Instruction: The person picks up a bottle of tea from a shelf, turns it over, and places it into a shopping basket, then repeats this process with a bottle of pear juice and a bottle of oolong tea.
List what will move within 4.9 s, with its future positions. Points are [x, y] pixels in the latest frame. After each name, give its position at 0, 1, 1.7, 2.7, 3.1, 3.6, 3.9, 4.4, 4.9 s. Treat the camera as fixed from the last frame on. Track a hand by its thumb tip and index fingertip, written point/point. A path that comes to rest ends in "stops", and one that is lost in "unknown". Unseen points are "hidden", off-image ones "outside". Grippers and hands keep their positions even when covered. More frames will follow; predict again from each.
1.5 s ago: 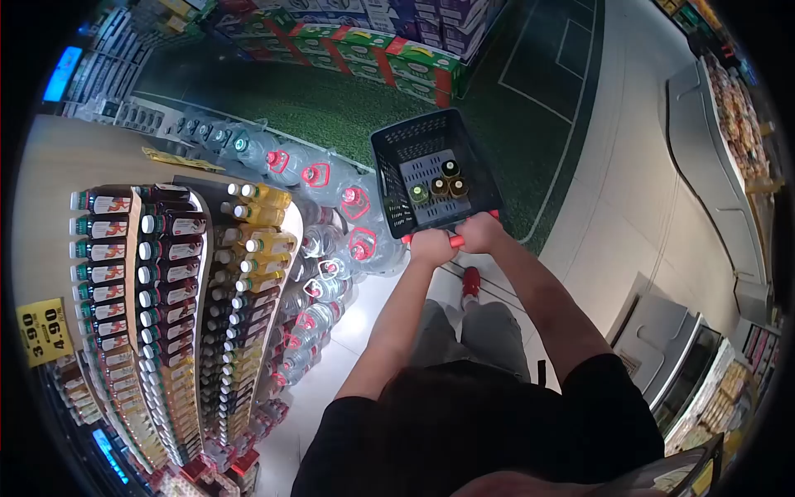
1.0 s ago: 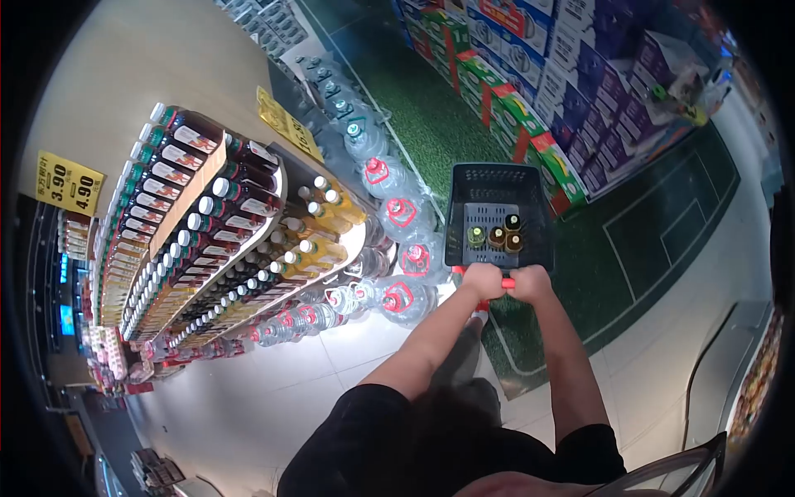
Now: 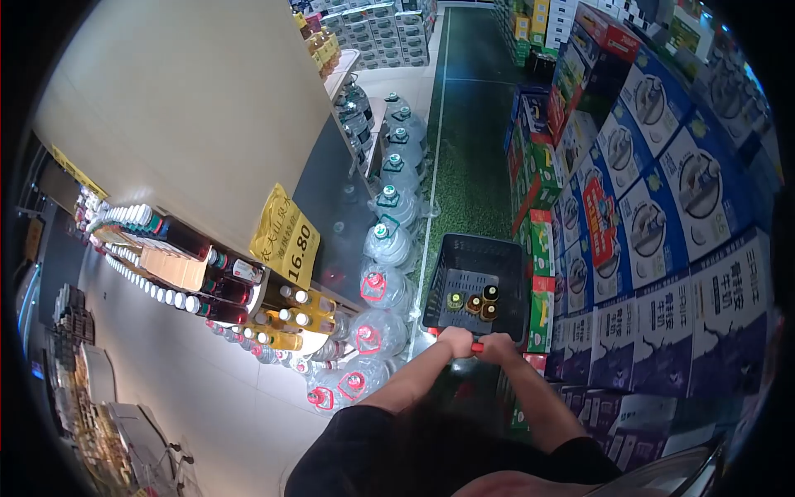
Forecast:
black shopping basket with red handle: [477, 291] [474, 147] [463, 107] [460, 106] [465, 111] [461, 100] [454, 94] [424, 87] [424, 87]
amber tea bottle with yellow label: [473, 303] [476, 178] [465, 134] [462, 147] [462, 153] [450, 106] [418, 62] [372, 58] [332, 48]
amber tea bottle with yellow label: [488, 311] [491, 192] [477, 149] [474, 163] [474, 163] [474, 163] [468, 131] [408, 38] hidden
dark tea bottle with yellow label: [491, 293] [488, 178] [470, 136] [466, 150] [466, 150] [466, 150] [461, 122] [405, 36] hidden
left hand: [471, 350]/[464, 345] [486, 175]/[481, 178] [486, 125]/[481, 128] [459, 151]/[459, 148] [463, 158]/[465, 158] [448, 114]/[448, 113] [416, 74]/[416, 71] [372, 60]/[372, 57] [341, 61]/[326, 60]
right hand: [477, 350]/[484, 347] [493, 178]/[496, 177] [491, 124]/[492, 123] [489, 112]/[490, 109] [489, 114]/[491, 110] [489, 114]/[490, 112] [480, 110]/[476, 106] [384, 86]/[368, 77] [334, 63]/[336, 47]

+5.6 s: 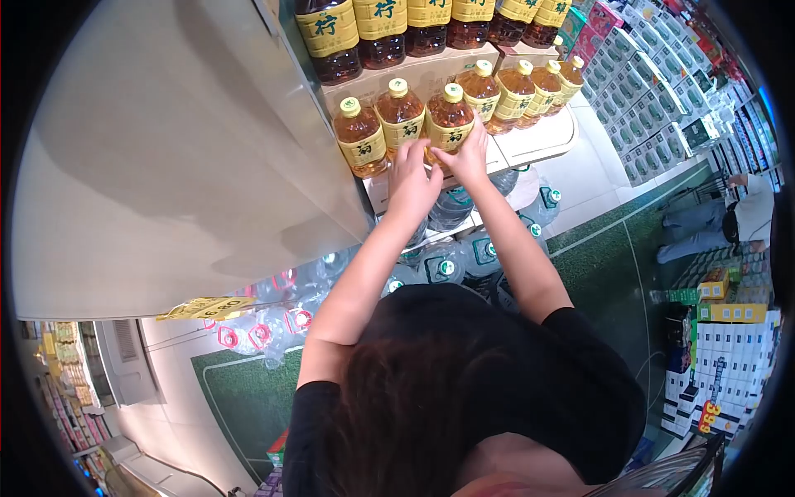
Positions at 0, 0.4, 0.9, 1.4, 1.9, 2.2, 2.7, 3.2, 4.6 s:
black shopping basket with red handle: [517, 329] [517, 329] [517, 329] [517, 329] [517, 329] [517, 329] [517, 329] [519, 343] [598, 360]
amber tea bottle with yellow label: [448, 124] [453, 126] [445, 118] [440, 111] [439, 109] [448, 105] stops
amber tea bottle with yellow label: hidden hidden hidden hidden hidden hidden hidden [510, 344] [585, 376]
dark tea bottle with yellow label: hidden hidden hidden hidden hidden hidden hidden [518, 330] [595, 368]
amber tea bottle with yellow label: [401, 119] [391, 119] [382, 110] [396, 120] [410, 130] [410, 124] [411, 115] stops
left hand: [435, 165]/[426, 141] [419, 93]/[411, 89] [423, 88]/[420, 85] [414, 79]/[412, 75] [405, 77]/[404, 74] [429, 90]/[424, 74] outside/[328, 493] [381, 435]/[396, 427] [525, 377]/[553, 359]
right hand: [436, 150]/[478, 114] [445, 165]/[465, 146] [444, 151]/[459, 137] [443, 145]/[466, 140] [444, 162]/[446, 151] [453, 179]/[456, 160] [508, 382]/[511, 376] [491, 408]/[500, 405] [544, 379]/[550, 384]

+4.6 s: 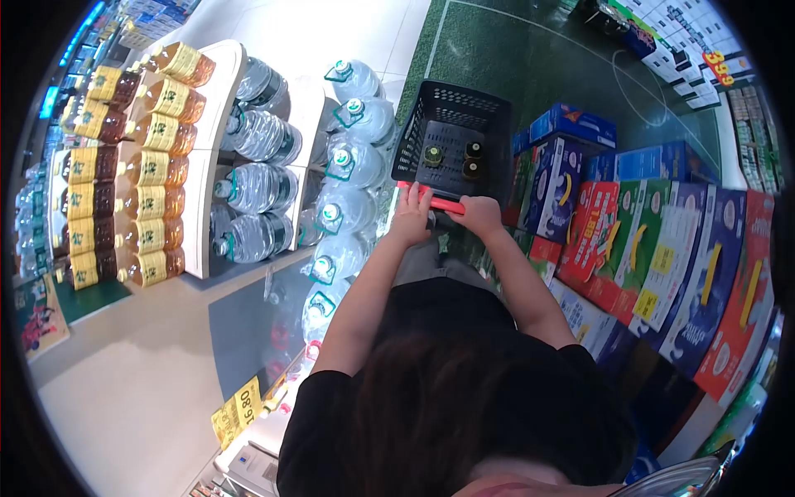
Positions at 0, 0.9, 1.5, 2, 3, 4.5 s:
black shopping basket with red handle: [453, 143] outside outside outside outside [195, 5]
amber tea bottle with yellow label: [472, 169] [445, 28] outside outside outside [222, 16]
dark tea bottle with yellow label: [473, 150] [438, 19] outside outside outside [213, 22]
left hand: [430, 232]/[430, 190] [456, 68]/[445, 33] outside outside outside outside
right hand: [450, 214]/[466, 209] [473, 39]/[479, 35] outside outside outside outside

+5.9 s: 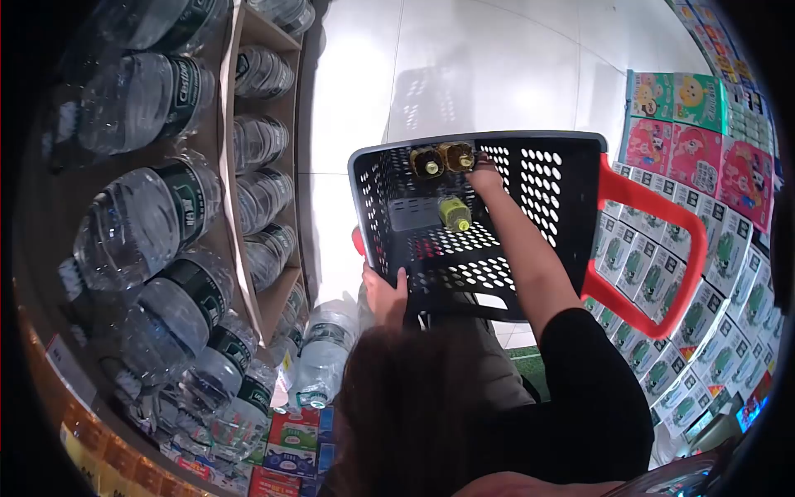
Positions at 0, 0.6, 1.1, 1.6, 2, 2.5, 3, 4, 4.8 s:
black shopping basket with red handle: [478, 224] [478, 254] [478, 254] [478, 254] [478, 254] hidden hidden hidden hidden
amber tea bottle with yellow label: [458, 158] [476, 199] outside hidden hidden hidden hidden hidden hidden
left hand: [400, 271]/[364, 260] [407, 293]/[368, 275] [364, 415]/[389, 395] outside outside unknown
right hand: [466, 168]/[476, 152] [485, 211]/[495, 193] outside unknown

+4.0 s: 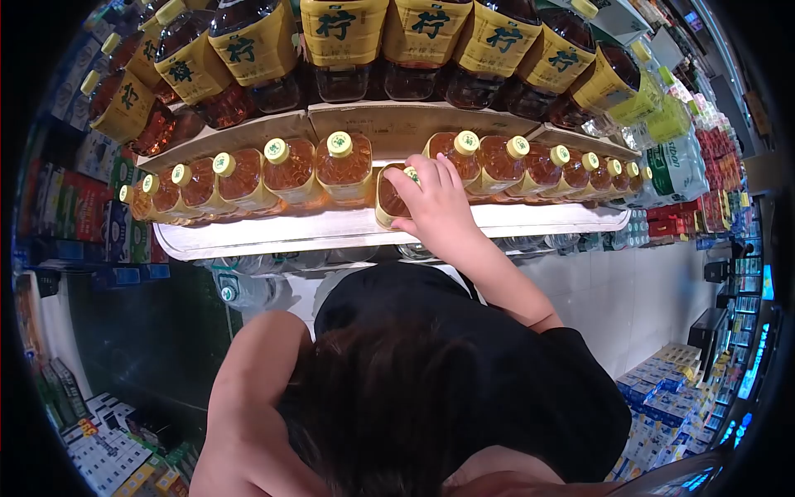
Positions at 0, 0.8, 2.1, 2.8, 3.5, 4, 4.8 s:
amber tea bottle with yellow label: [399, 195] [397, 191] [394, 163] [395, 158] [395, 165] [396, 161] [352, 166]
left hand: outside [368, 225]/[388, 229] [343, 195]/[384, 195] [347, 195]/[383, 187] [299, 196]/[351, 194] [323, 188]/[352, 186] [229, 248]/[245, 245]
right hand: [399, 222]/[392, 176] [408, 212]/[391, 169] [407, 180]/[387, 132] [401, 180]/[382, 122] [380, 138]/[391, 117] [390, 133]/[397, 116] [376, 255]/[374, 240]

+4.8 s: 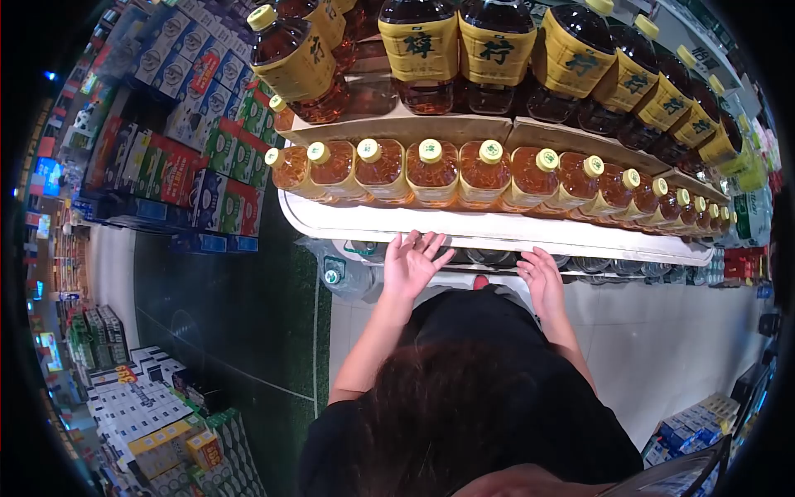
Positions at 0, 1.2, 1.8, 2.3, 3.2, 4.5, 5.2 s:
dark tea bottle with yellow label: hidden [533, 368] [546, 374] [544, 370] [533, 361] [470, 318] [410, 259]
left hand: [398, 234]/[418, 234] [421, 246]/[415, 214] [505, 372]/[512, 363] [519, 362]/[539, 348] [503, 354]/[520, 342] [418, 277]/[466, 283] [313, 321]/[411, 284]
right hand: [538, 262]/[535, 247] [503, 414]/[503, 416] [493, 397]/[492, 399] [536, 379]/[538, 378] [527, 364]/[528, 363] [512, 343]/[525, 311] [382, 110]/[455, 119]

